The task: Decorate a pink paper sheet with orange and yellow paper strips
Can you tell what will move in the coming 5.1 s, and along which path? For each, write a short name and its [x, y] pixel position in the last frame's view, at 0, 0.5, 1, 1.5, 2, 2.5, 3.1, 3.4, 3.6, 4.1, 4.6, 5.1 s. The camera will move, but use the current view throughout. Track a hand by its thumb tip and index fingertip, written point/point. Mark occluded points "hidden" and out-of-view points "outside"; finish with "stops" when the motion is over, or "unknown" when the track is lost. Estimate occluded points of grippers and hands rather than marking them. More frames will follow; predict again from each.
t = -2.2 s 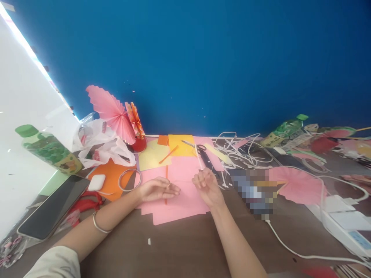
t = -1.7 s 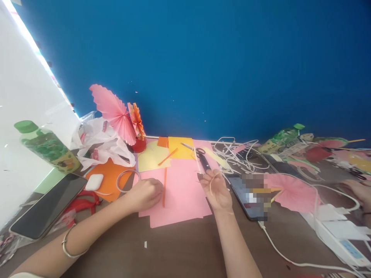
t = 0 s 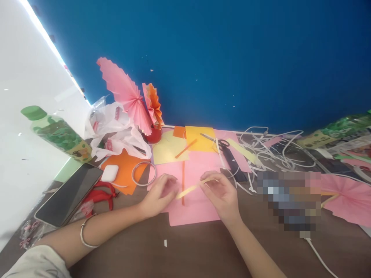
pale yellow paper strip: [191, 189] [192, 185] [183, 180] [184, 192] [201, 185] [196, 191] [195, 193] [196, 195] [194, 197] [194, 198] [191, 198] [190, 198]
left hand: [175, 189]/[176, 184] [179, 191]/[178, 193] [178, 192]/[177, 194] [179, 198]/[182, 192] [176, 219]/[182, 207] [176, 219]/[182, 206] [174, 219]/[183, 206] [175, 220]/[184, 206] stops
right hand: [202, 183]/[206, 181] [202, 183]/[206, 181] [196, 186]/[200, 180] [187, 194]/[189, 197] [188, 193]/[193, 192] [185, 195]/[189, 195] [184, 196]/[188, 196] [184, 196]/[188, 195] [184, 197]/[187, 195] [186, 197]/[188, 196] [187, 193]/[188, 194] [188, 194]/[186, 194]

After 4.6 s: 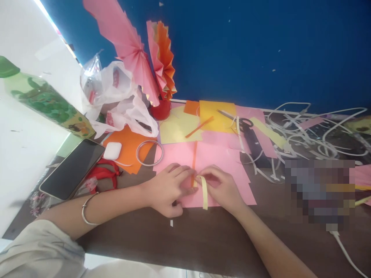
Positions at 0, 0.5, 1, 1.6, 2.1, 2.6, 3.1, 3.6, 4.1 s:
pale yellow paper strip: [203, 183] [201, 183] [201, 181] [197, 178] [195, 171] [195, 169] [195, 166] stops
left hand: [180, 204]/[196, 189] [181, 204]/[196, 188] [180, 204]/[196, 189] [180, 204]/[194, 191] [179, 203]/[197, 189] [179, 203]/[197, 189] [179, 204]/[197, 189] [179, 202]/[197, 189] [184, 197]/[199, 179]
right hand: [199, 177]/[200, 178] [199, 178]/[198, 178] [200, 174]/[197, 175] [200, 171]/[198, 173] [197, 167]/[197, 172] [196, 166]/[198, 170] [196, 160]/[199, 162] [200, 145]/[201, 145] [201, 153]/[210, 150]

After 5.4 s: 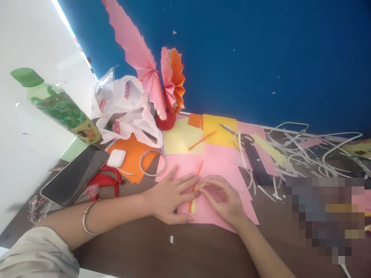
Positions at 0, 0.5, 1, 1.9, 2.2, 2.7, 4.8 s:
pale yellow paper strip: [195, 195] [194, 193] [193, 190] [191, 189] [191, 190] [192, 190] outside
orange paper strip: [195, 185] [194, 195] stops
pink paper sheet: [222, 180] [221, 205] stops
left hand: [193, 221]/[203, 192] [193, 222]/[202, 193] [193, 221]/[202, 193] [193, 221]/[202, 192] [193, 220]/[202, 193] [193, 219]/[202, 195] [199, 204]/[203, 182]
right hand: [204, 189]/[202, 185] [203, 192]/[202, 188] [199, 175]/[205, 167] [200, 175]/[204, 167] [201, 175]/[205, 166] [202, 173]/[202, 173] unknown

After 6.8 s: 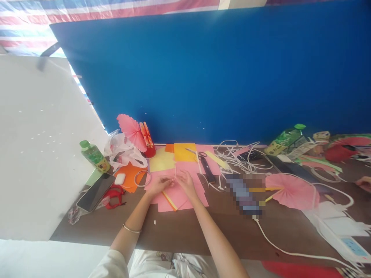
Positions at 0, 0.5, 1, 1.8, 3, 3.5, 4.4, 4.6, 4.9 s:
orange paper strip: [174, 178] [173, 174] [171, 173] [171, 181] [170, 180] [170, 180] [161, 175] [159, 176] [157, 173]
left hand: [173, 181]/[175, 181] [173, 179]/[175, 181] [171, 181]/[174, 182] [171, 183]/[174, 185] [172, 184]/[173, 187] [171, 184]/[173, 186] [156, 175]/[156, 181] [150, 171]/[151, 181] [145, 170]/[146, 180]
right hand: [178, 177]/[179, 171] [176, 178]/[175, 179] [175, 181]/[172, 180] [175, 182]/[172, 184] [174, 182]/[172, 183] [174, 182]/[171, 183] [184, 176]/[182, 176] [188, 174]/[186, 175] [196, 172]/[194, 171]

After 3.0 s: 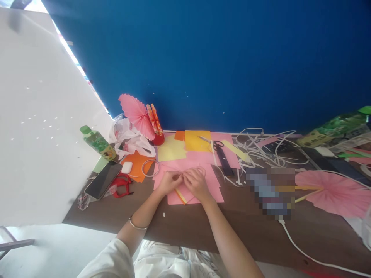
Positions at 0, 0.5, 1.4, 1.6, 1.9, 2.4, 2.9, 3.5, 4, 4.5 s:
orange paper strip: [182, 174] [182, 174] [171, 169] [169, 169] [167, 165] [166, 167] [183, 171] [184, 171] [184, 174] [185, 181]
left hand: [183, 177]/[185, 180] [182, 177]/[184, 179] [166, 168]/[166, 174] [159, 163]/[159, 173] [153, 162]/[155, 172] [166, 165]/[167, 169] [183, 172]/[186, 172] [184, 172]/[187, 173] [183, 173]/[185, 178] [183, 172]/[184, 178]
right hand: [186, 175]/[183, 176] [185, 175]/[182, 176] [197, 169]/[196, 169] [202, 167]/[200, 167] [212, 165]/[210, 164] [226, 167]/[237, 163] [186, 177]/[183, 171] [188, 176]/[184, 172] [187, 178]/[183, 175] [186, 178]/[182, 175]

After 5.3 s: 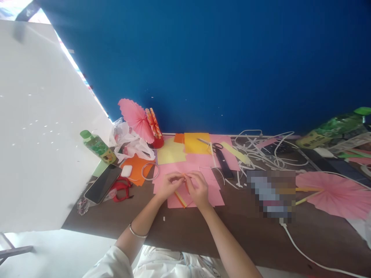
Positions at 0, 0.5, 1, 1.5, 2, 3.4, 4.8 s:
orange paper strip: [187, 183] [186, 182] [184, 176] [184, 175] [184, 176] [170, 165] [194, 187]
left hand: [184, 179]/[185, 178] [184, 179]/[185, 178] [183, 179]/[187, 177] [182, 178]/[188, 177] [181, 180]/[186, 177] [169, 167]/[172, 167] [164, 188]/[172, 191]
right hand: [188, 177]/[187, 177] [188, 178]/[185, 176] [188, 179]/[184, 176] [188, 180]/[184, 174] [187, 180]/[183, 176] [224, 166]/[223, 167] [214, 184]/[214, 184]

